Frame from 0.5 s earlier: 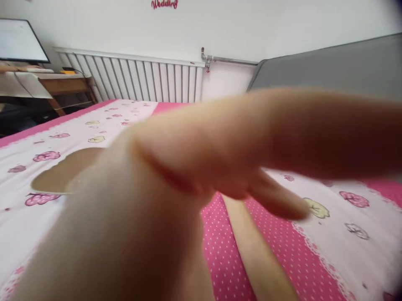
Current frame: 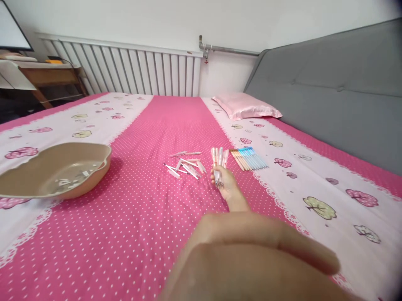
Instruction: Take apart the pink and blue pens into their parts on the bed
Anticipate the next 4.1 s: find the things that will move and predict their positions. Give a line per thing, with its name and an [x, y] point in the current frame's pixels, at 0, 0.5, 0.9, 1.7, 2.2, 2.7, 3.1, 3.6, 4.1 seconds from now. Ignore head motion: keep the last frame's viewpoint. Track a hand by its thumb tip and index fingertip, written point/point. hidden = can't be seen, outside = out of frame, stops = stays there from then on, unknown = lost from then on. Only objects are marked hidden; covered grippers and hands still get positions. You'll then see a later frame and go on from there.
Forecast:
bunch of pink pens: [219, 165] [188, 172] [170, 202] [177, 205] stops
pink pen: hidden hidden hidden [184, 181] [173, 172] [174, 169] [174, 168] stops
right hand: [213, 168]/[215, 168] [190, 193]/[189, 188] [182, 217]/[179, 198] [191, 178]/[191, 178] [185, 181]/[180, 190] [182, 180]/[180, 189] [179, 185]/[183, 181] [183, 175]/[175, 181] [184, 172]/[183, 172]

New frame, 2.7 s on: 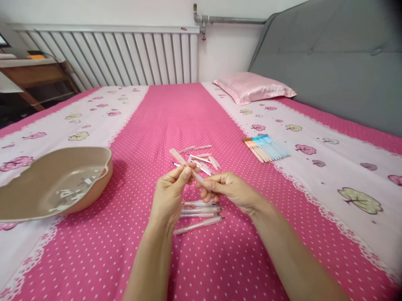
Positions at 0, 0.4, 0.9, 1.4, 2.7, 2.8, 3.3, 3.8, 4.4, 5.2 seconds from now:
pink pen: [190, 170] [188, 169] [186, 168] [185, 168] [183, 168] [183, 168] [181, 168] [177, 167] [167, 168] [181, 172]
left hand: [193, 168]/[195, 165] [192, 168]/[191, 169] [192, 166]/[190, 164] [191, 168]/[188, 165] [187, 166]/[184, 163] [187, 165]/[183, 163] [184, 164]/[181, 167] [176, 164]/[174, 168] [183, 169]/[180, 169] [181, 177]/[181, 171]
right hand: [202, 183]/[199, 193] [197, 188]/[201, 182] [201, 177]/[192, 183] [202, 173]/[198, 172] [208, 167]/[203, 180] [206, 170]/[201, 174] [204, 175]/[201, 168] [215, 167]/[211, 164] [212, 165]/[211, 162] [204, 186]/[197, 175]

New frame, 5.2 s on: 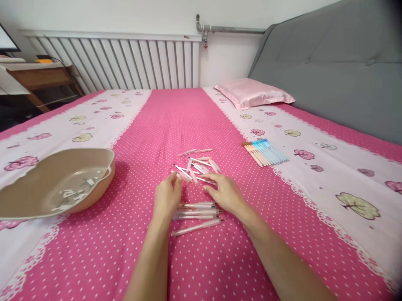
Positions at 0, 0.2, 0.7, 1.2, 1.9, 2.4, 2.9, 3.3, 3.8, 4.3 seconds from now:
pink pen: hidden [195, 206] [192, 205] [193, 171] [191, 174] [188, 172] [186, 173] [184, 173] [180, 171] [180, 171]
left hand: [182, 179]/[182, 173] [181, 180]/[182, 176] [180, 177]/[180, 175] [172, 164]/[176, 166] [193, 169]/[196, 170] [194, 170]/[190, 172] [188, 166]/[185, 170] [188, 166]/[182, 171] [184, 165]/[179, 169] [181, 164]/[175, 170]
right hand: [204, 188]/[197, 178] [203, 209]/[200, 206] [206, 210]/[199, 207] [201, 185]/[200, 185] [199, 183]/[192, 189] [195, 188]/[201, 176] [199, 182]/[201, 177] [199, 184]/[203, 176] [203, 173]/[203, 183] [204, 180]/[204, 173]

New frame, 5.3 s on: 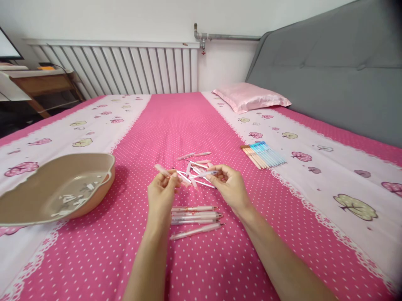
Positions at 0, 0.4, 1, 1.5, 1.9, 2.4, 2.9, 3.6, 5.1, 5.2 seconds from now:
pink pen: [163, 171] [173, 174] [180, 180] [180, 180] [180, 180] hidden hidden hidden hidden hidden
pink pen: [194, 209] [194, 209] [194, 209] [200, 210] [195, 212] [195, 182] [188, 175] [188, 176] [159, 173] [146, 175]
left hand: [180, 172]/[176, 172] [186, 178]/[180, 176] [182, 191]/[181, 192] [185, 211]/[192, 216] [185, 200]/[190, 207] [184, 174]/[191, 171] [196, 177]/[194, 175] [191, 175]/[188, 174] [168, 168]/[164, 172] [162, 168]/[158, 173]
right hand: [207, 176]/[207, 172] [220, 166]/[220, 162] [217, 192]/[216, 188] [211, 180]/[209, 170] [207, 213]/[203, 214] [203, 189]/[199, 190] [197, 195]/[199, 184] [199, 187]/[199, 180] [209, 175]/[205, 174] [210, 173]/[208, 170]

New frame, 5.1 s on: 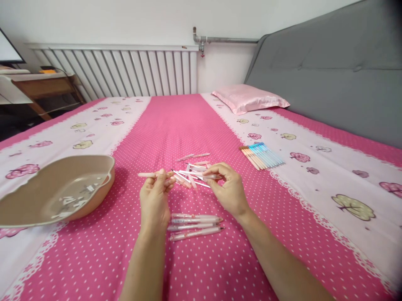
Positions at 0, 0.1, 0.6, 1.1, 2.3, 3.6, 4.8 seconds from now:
pink pen: [157, 175] [144, 177] [170, 177] [182, 184] hidden hidden hidden
pink pen: [193, 217] [193, 217] [193, 217] [193, 217] [190, 182] [184, 175] [182, 175]
left hand: [167, 169]/[163, 174] [161, 169]/[157, 174] [183, 175]/[179, 177] [183, 185]/[184, 183] [174, 171]/[178, 176] [186, 174]/[186, 172] [182, 171]/[181, 174]
right hand: [208, 176]/[204, 175] [208, 175]/[206, 171] [222, 164]/[221, 159] [210, 188]/[202, 177] [200, 185]/[206, 185] [199, 176]/[193, 190] [199, 181]/[200, 179]

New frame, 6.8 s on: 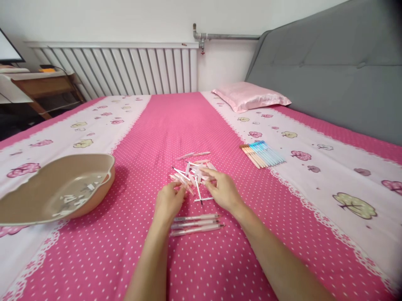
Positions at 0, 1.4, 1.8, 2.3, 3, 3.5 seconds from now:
pink pen: [195, 217] [188, 176] [187, 173] [188, 174] [182, 171] [180, 170]
left hand: [186, 185]/[184, 184] [193, 176]/[195, 172] [194, 174]/[194, 172] [195, 173]/[193, 174] [186, 170]/[184, 169] [183, 170]/[181, 167]
right hand: [205, 180]/[199, 166] [198, 181]/[193, 194] [196, 181]/[198, 196] [196, 187]/[197, 181] [197, 181]/[203, 174] [198, 180]/[202, 171]

